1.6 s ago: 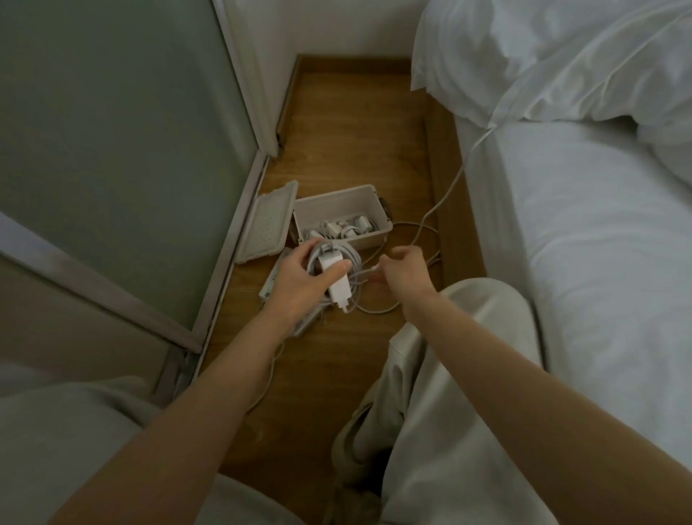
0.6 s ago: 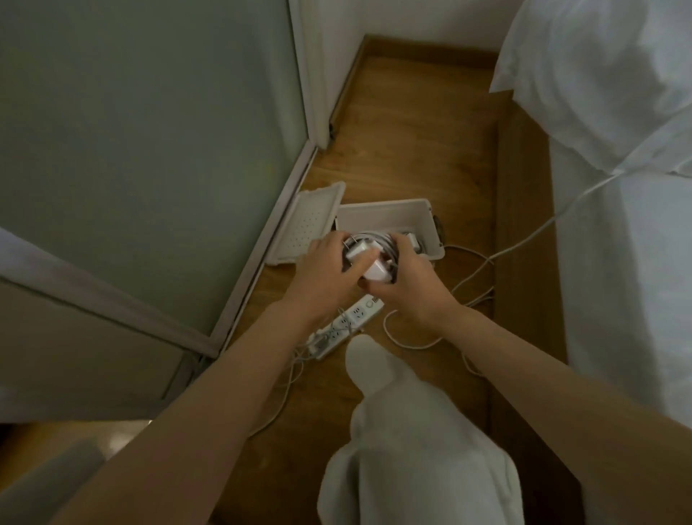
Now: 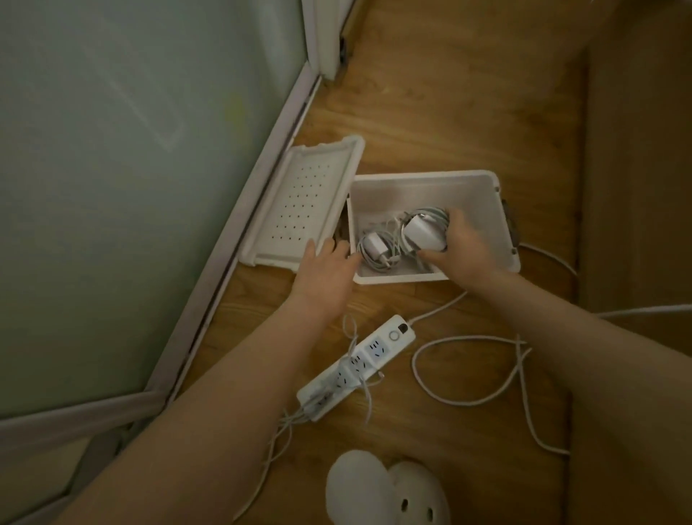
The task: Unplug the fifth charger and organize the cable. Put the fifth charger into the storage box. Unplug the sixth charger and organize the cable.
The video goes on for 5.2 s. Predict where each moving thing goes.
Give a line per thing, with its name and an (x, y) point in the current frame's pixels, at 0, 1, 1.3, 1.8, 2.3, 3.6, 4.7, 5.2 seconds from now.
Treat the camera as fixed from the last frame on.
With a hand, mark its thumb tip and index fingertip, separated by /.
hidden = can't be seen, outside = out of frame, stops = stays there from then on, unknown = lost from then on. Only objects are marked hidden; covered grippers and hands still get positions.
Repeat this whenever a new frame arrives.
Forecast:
white charger with coiled cable: (424, 232) (375, 215) (379, 221) stops
white charger with long cable: (314, 402) (314, 402) (314, 402) (312, 397) (309, 404) (266, 260) hidden hidden
left hand: (351, 274)/(360, 247) (354, 279)/(356, 265) (333, 288)/(342, 274) (304, 418)/(308, 389) (310, 409)/(311, 390) (265, 264)/(317, 278) unknown
right hand: (416, 251)/(441, 211) (389, 225)/(386, 198) (359, 277)/(349, 271) (309, 390)/(306, 371) (304, 399)/(310, 393) (269, 297)/(287, 248) unknown

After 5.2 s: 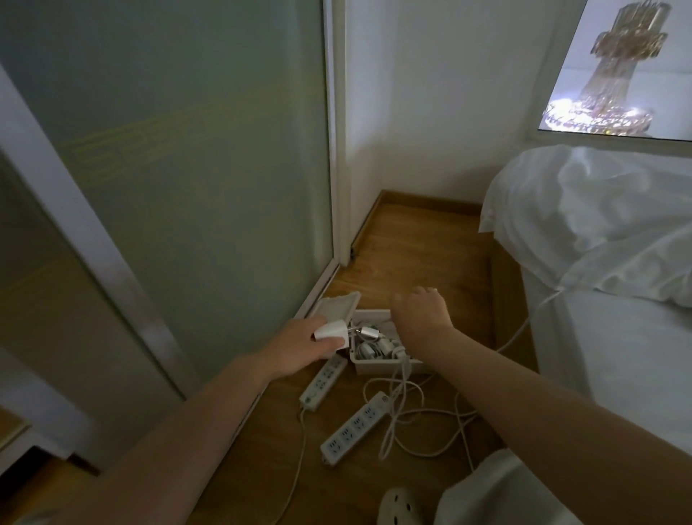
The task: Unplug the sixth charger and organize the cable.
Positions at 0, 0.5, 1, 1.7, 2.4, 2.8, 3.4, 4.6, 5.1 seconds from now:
white charger with long cable: (332, 332) (307, 320) (319, 301) (295, 317) (292, 331) (277, 329) (286, 366) (279, 363) (294, 333)
left hand: (341, 339)/(334, 337) (320, 313)/(310, 313) (327, 289)/(340, 290) (300, 292)/(316, 309) (300, 309)/(306, 323) (283, 305)/(298, 322) (309, 337)/(313, 361) (288, 329)/(298, 341) (296, 307)/(312, 321)
right hand: (399, 315)/(390, 300) (353, 340)/(337, 331) (340, 359)/(335, 376) (318, 362)/(324, 346) (352, 362)/(344, 360) (366, 381)/(353, 379) (301, 394)/(309, 416) (280, 398)/(279, 424) (320, 411)/(310, 388)

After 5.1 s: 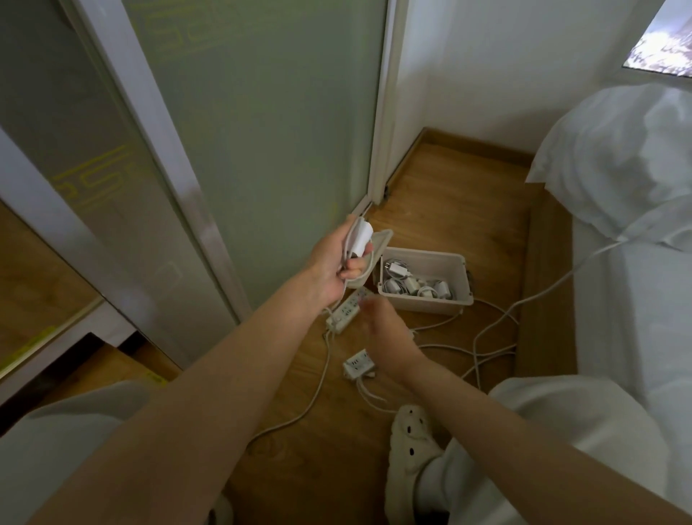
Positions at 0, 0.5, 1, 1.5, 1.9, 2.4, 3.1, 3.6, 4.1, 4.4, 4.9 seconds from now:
white charger with long cable: (359, 239) (351, 229) (349, 221) (315, 298) (317, 275) (316, 265) (359, 260) (345, 291) (343, 261) (350, 256) (376, 309)
left hand: (353, 220)/(368, 236) (342, 211)/(362, 222) (346, 201)/(365, 214) (333, 284)/(327, 301) (331, 265)/(318, 275) (324, 252)/(318, 265) (356, 232)/(380, 248) (355, 281)/(350, 288) (341, 253)/(336, 252) (359, 241)/(364, 247) (387, 303)/(404, 314)
right hand: (366, 321)/(357, 300) (356, 318)/(343, 319) (333, 279)/(330, 301) (387, 281)/(396, 301) (358, 261)/(354, 289) (352, 262)/(339, 283) (376, 308)/(385, 327) (375, 269)/(388, 291) (357, 304)/(352, 305) (344, 326)/(336, 338) (393, 330)/(394, 344)

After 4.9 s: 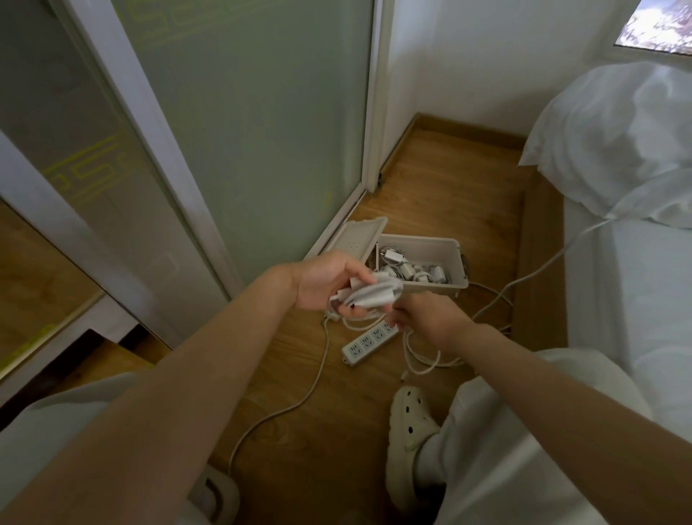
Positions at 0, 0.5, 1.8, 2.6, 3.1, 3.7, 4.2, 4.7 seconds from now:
white charger with long cable: (371, 291) (348, 290) (323, 251) (342, 233) (341, 229) (353, 253) (322, 289) (316, 265)
left hand: (381, 284)/(398, 294) (351, 296)/(353, 282) (331, 248)/(319, 243) (358, 230)/(363, 225) (358, 228)/(359, 220) (355, 248)/(373, 240) (328, 306)/(328, 280) (332, 266)/(314, 254)
right hand: (388, 311)/(390, 324) (370, 292)/(380, 308) (344, 303)/(337, 307) (376, 322)/(389, 305) (329, 288)/(343, 266) (348, 307)/(356, 326) (351, 278)/(366, 300) (330, 295)/(330, 304)

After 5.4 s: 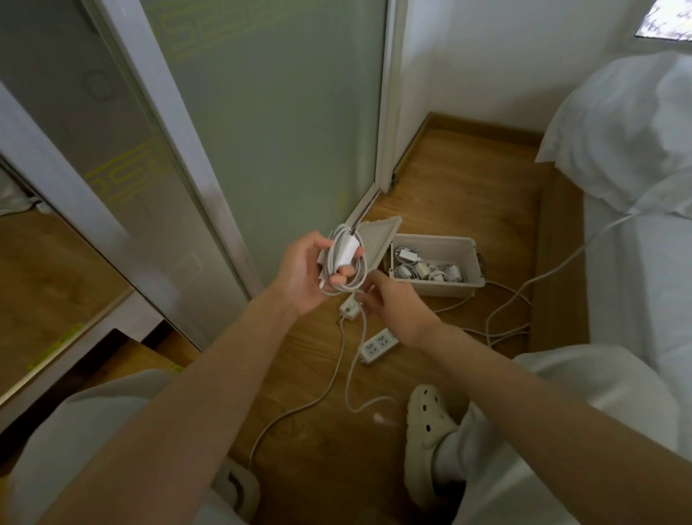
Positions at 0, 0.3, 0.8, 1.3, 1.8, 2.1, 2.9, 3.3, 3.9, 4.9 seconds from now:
white charger with long cable: (344, 254) (335, 309) (315, 289) (330, 263) (360, 250) (351, 293) (318, 261) (339, 256) (354, 262) (377, 274)
left hand: (339, 247)/(363, 247) (343, 303)/(362, 307) (325, 303)/(317, 282) (350, 261)/(335, 260) (355, 244)/(380, 241) (360, 292)/(371, 293) (330, 263)/(316, 250) (347, 243)/(357, 254) (349, 244)/(366, 256) (382, 269)/(370, 261)
right hand: (357, 295)/(357, 291) (370, 296)/(372, 295) (350, 287)/(362, 302) (342, 315)/(333, 310) (357, 314)/(363, 337) (384, 290)/(393, 308) (349, 291)/(340, 304) (350, 310)/(343, 316) (364, 293)/(343, 287) (383, 275)/(375, 287)

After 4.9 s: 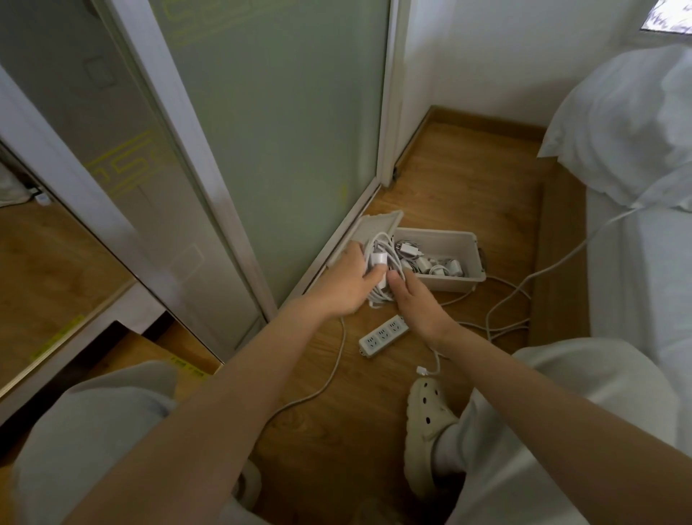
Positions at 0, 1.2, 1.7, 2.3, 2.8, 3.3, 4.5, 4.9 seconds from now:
white charger with long cable: (379, 266) (378, 311) (380, 295) (362, 258) (362, 309) (349, 300) (357, 293) (360, 283)
left hand: (385, 261)/(372, 253) (384, 319)/(385, 293) (390, 296)/(404, 262) (359, 240)/(353, 223) (377, 303)/(388, 288) (352, 285)/(353, 271) (355, 269)/(365, 265) (355, 261)/(370, 263)
right hand: (386, 267)/(378, 280) (390, 301)/(381, 291) (388, 272)/(375, 268) (365, 316)/(355, 333) (400, 294)/(399, 303) (376, 281)/(370, 288) (374, 291)/(374, 310) (382, 306)/(369, 302)

